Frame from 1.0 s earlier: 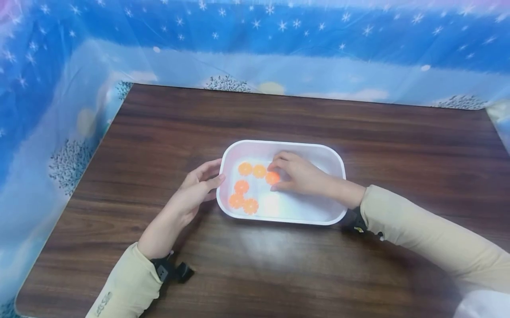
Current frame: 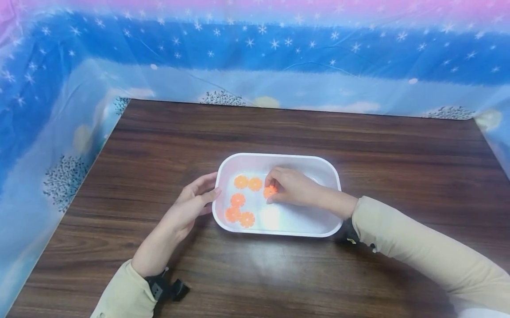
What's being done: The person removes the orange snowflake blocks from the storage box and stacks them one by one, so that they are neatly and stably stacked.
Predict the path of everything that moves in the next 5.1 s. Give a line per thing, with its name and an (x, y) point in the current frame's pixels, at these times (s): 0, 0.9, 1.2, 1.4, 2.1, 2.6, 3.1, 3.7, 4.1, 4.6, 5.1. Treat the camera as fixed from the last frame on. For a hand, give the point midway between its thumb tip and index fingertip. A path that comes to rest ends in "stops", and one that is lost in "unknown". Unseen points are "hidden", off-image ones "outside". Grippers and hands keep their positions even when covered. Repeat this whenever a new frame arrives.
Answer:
orange snowflake block: (270, 191) (271, 194) (272, 194) (273, 194) (280, 184) (315, 176) (351, 183) (357, 200) (355, 203) stops
right hand: (263, 192) (261, 195) (264, 194) (265, 195) (270, 185) (306, 177) (339, 184) (346, 200) (345, 202) stops

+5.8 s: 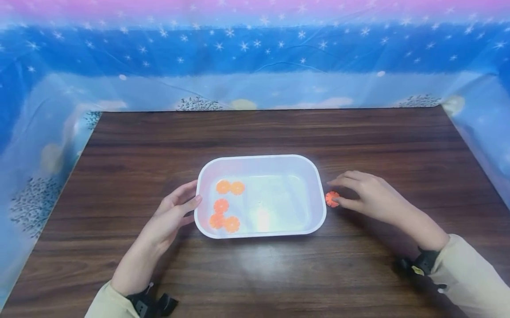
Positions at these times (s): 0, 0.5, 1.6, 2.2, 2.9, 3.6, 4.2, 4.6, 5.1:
orange snowflake block: (232, 224) (232, 224) (232, 224) (232, 224) (231, 221) (231, 222) (231, 221) (232, 221) (243, 210)
right hand: (323, 191) (295, 180) (223, 213) (228, 219) (227, 219) (226, 221) (226, 221) (228, 220) (240, 210)

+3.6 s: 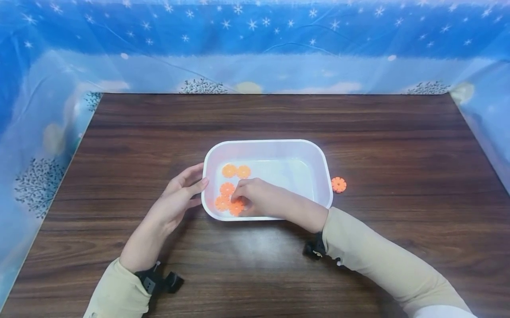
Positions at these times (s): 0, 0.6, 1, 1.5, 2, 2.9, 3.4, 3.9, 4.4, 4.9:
orange snowflake block: (237, 208) (237, 207) (238, 207) (249, 196) (286, 179) (344, 174) (343, 177) (341, 183) stops
right hand: (232, 206) (232, 206) (233, 205) (246, 196) (282, 181) (336, 175) (335, 179) (333, 184) stops

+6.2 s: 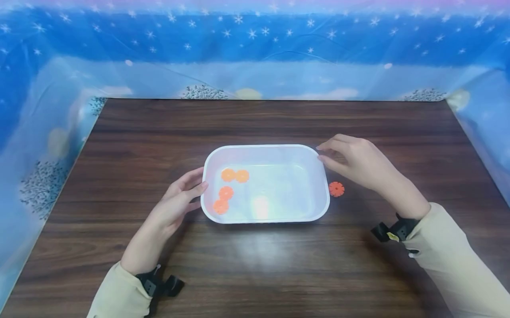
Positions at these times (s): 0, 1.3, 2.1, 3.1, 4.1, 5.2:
orange snowflake block: (242, 177) (242, 177) (242, 177) (241, 179) (243, 180) (259, 159)
right hand: (312, 157) (234, 154) (233, 176) (233, 182) (235, 181) (253, 163)

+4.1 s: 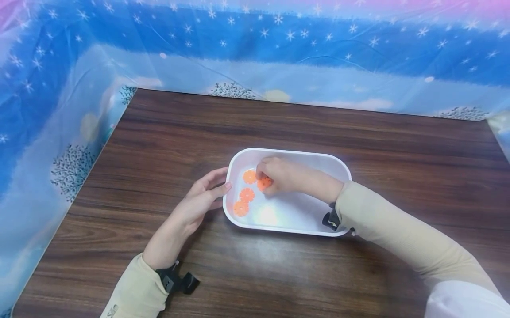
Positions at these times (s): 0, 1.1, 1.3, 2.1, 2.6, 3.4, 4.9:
orange snowflake block: (265, 183) (287, 163) (305, 156) (369, 169) (383, 180) (369, 200) (365, 201)
right hand: (258, 183) (281, 167) (298, 161) (359, 172) (372, 183) (359, 199) (356, 199)

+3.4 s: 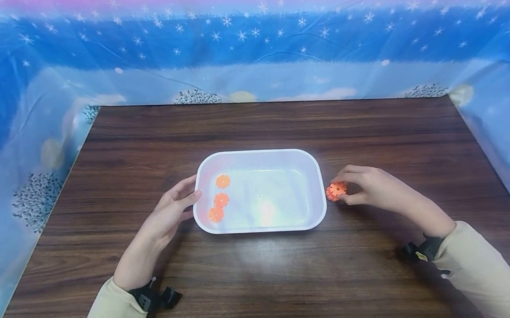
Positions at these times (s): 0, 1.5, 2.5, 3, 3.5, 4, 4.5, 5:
right hand: (328, 190) (325, 191) (309, 188) (265, 196) (234, 205) (216, 209) (208, 206) (208, 208)

